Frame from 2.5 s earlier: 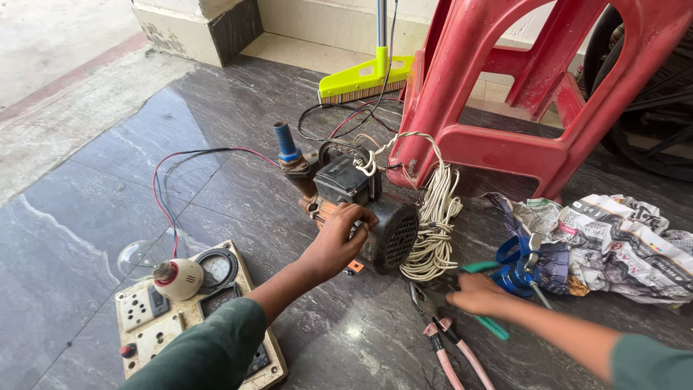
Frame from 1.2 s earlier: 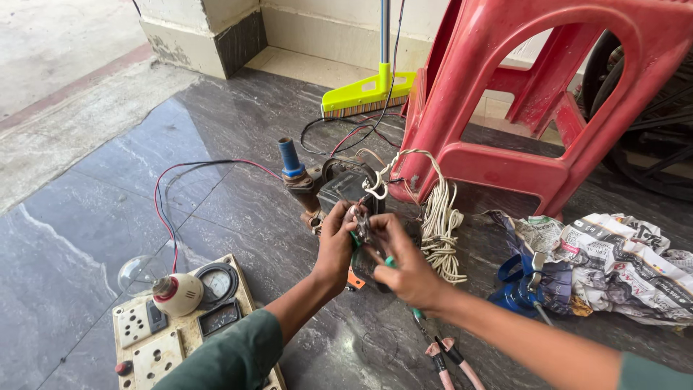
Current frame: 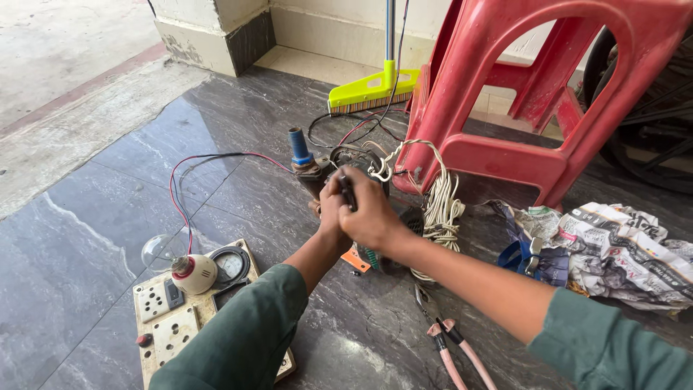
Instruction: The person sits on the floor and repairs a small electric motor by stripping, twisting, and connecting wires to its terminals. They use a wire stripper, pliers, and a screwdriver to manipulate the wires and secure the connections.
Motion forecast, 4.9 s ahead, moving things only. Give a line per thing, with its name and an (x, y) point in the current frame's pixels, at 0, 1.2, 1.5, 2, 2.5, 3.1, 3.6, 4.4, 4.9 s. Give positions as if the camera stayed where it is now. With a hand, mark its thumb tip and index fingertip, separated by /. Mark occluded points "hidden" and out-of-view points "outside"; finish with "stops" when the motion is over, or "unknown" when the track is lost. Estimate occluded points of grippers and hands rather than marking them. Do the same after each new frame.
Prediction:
green-handled wire stripper: (357, 220) (396, 212) (426, 237) (411, 235) (411, 233) (419, 234) (410, 228) (461, 225) (420, 237)
short thin motor lead wire: hidden (354, 183) (373, 188) (377, 194) (380, 195) (380, 201) (371, 197) (375, 202) (370, 198)
left hand: (340, 169)/(351, 163) (355, 187)/(363, 194) (372, 193)/(373, 196) (376, 198)/(378, 203) (377, 198)/(378, 201) (393, 218)/(380, 215) (392, 217)/(372, 211) (396, 215)/(365, 221) (375, 206)/(373, 213)
right hand: (344, 201)/(339, 185) (398, 233)/(380, 197) (421, 250)/(408, 228) (407, 247)/(399, 231) (404, 241)/(399, 230) (419, 241)/(412, 236) (407, 244)/(393, 236) (454, 226)/(453, 212) (416, 252)/(409, 236)

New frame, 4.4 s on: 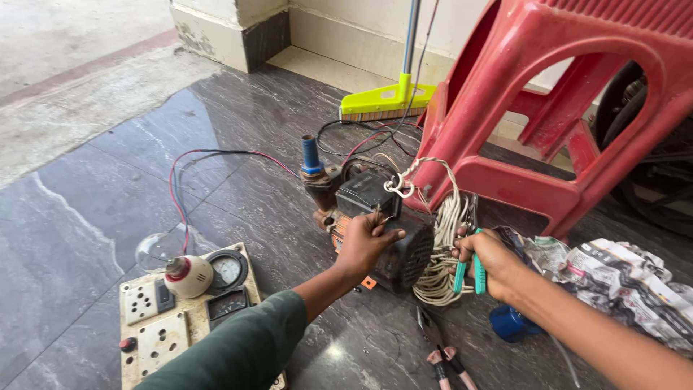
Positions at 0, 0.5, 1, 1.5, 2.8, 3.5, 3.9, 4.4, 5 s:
green-handled wire stripper: (470, 249) (428, 258) (417, 260) (422, 258) (464, 347) (478, 331) stops
short thin motor lead wire: (383, 217) (379, 213) (386, 214) (384, 216) (375, 214) (373, 215) (376, 217) (382, 212) (391, 204)
left hand: (403, 233)/(372, 236) (384, 222)/(381, 228) (385, 224)/(382, 231) (391, 227)/(385, 233) (400, 233)/(380, 237) (390, 230)/(369, 234) (380, 228)/(382, 229) (386, 218)/(380, 219) (382, 216)/(382, 205)
right hand: (461, 249)/(460, 235) (420, 272)/(414, 255) (410, 268)/(410, 249) (419, 268)/(407, 255) (458, 358)/(452, 308) (429, 268)/(430, 250) (382, 225)/(379, 215) (392, 224)/(388, 225) (391, 218)/(388, 216)

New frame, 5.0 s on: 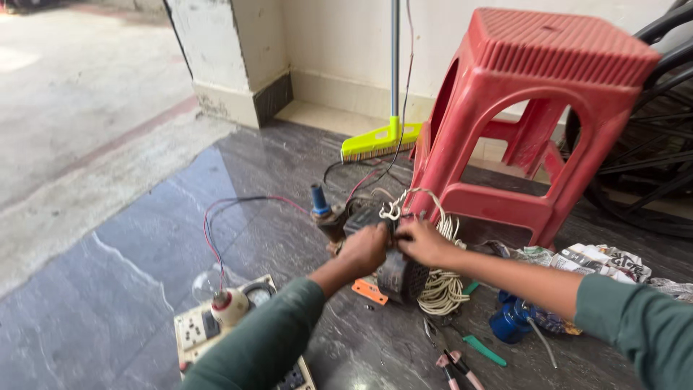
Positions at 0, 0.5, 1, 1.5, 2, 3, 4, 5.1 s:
short thin motor lead wire: (391, 231) (380, 230) (375, 243) (380, 240) hidden hidden (371, 237) (375, 236)
left hand: (384, 241)/(384, 232) (381, 231)/(375, 226) (380, 247)/(379, 250) (384, 235)/(386, 235) (403, 236)/(394, 234) (391, 244)/(388, 241) (362, 232)/(357, 233) (372, 235)/(373, 239)
right hand: (392, 243)/(390, 241) (389, 236)/(384, 232) (382, 244)/(379, 245) (383, 246)/(387, 239) (389, 263)/(382, 247) (392, 264)/(384, 245) (379, 237)/(381, 230) (379, 245)/(380, 237)

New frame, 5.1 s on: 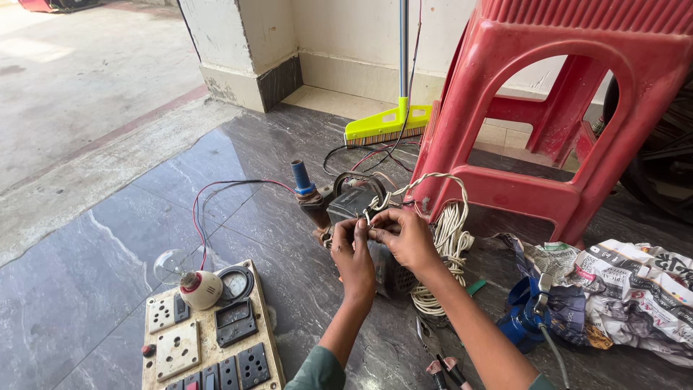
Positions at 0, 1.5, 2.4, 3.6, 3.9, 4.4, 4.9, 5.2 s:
left hand: (361, 221)/(363, 225) (363, 228)/(363, 226) (367, 228)/(369, 221) (370, 226)/(371, 222) stops
right hand: (370, 232)/(372, 224) (379, 222)/(379, 220) (375, 228)/(378, 217) (381, 228)/(379, 223) (385, 230)/(380, 218) (383, 226)/(386, 226) (385, 229)/(382, 219) (383, 231)/(383, 222)

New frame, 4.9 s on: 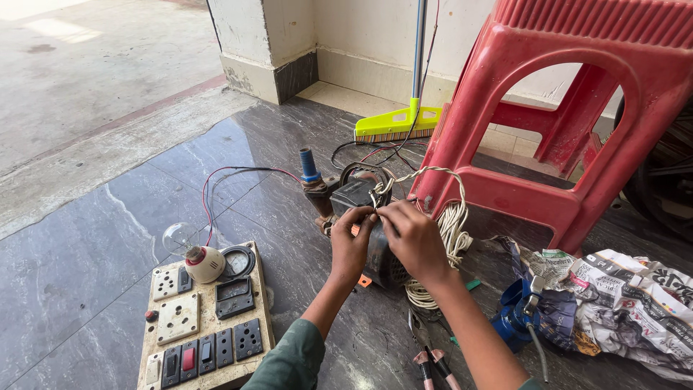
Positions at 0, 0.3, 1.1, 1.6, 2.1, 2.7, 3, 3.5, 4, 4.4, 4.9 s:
pink-handled pliers: (429, 356) (429, 356) (429, 356) (418, 353) (412, 333) (428, 267) (428, 235) (435, 240) (437, 230) (440, 234) (432, 275)
right hand: (385, 220)/(383, 210) (383, 222)/(383, 213) (413, 253)/(419, 251) (397, 337)/(405, 314) (398, 327)/(402, 318) (423, 285)/(422, 262) (439, 271)/(434, 237) (462, 265)/(445, 239) (468, 249)/(466, 228) (476, 255)/(470, 242) (445, 299)/(427, 285)

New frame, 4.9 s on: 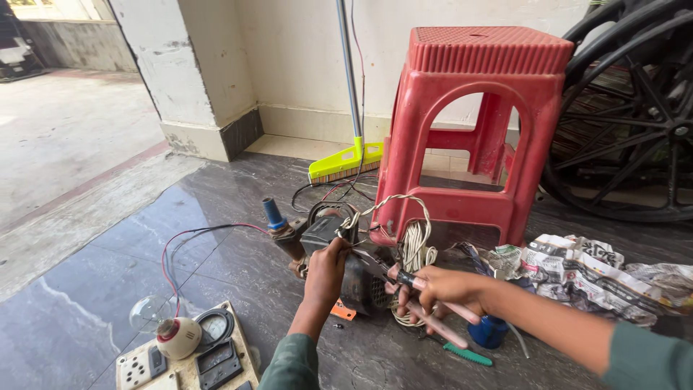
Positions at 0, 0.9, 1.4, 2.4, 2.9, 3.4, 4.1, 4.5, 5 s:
pink-handled pliers: (412, 288) (409, 276) (401, 278) (402, 277) (404, 255) (405, 260) (397, 291) (390, 284) (404, 275)
right hand: (427, 312)/(407, 304) (435, 301)/(422, 282) (423, 307)/(409, 294) (416, 301)/(400, 294) (427, 274)/(419, 249) (423, 276)/(421, 264) (410, 311)/(402, 297) (422, 313)/(419, 308) (432, 294)/(425, 279)

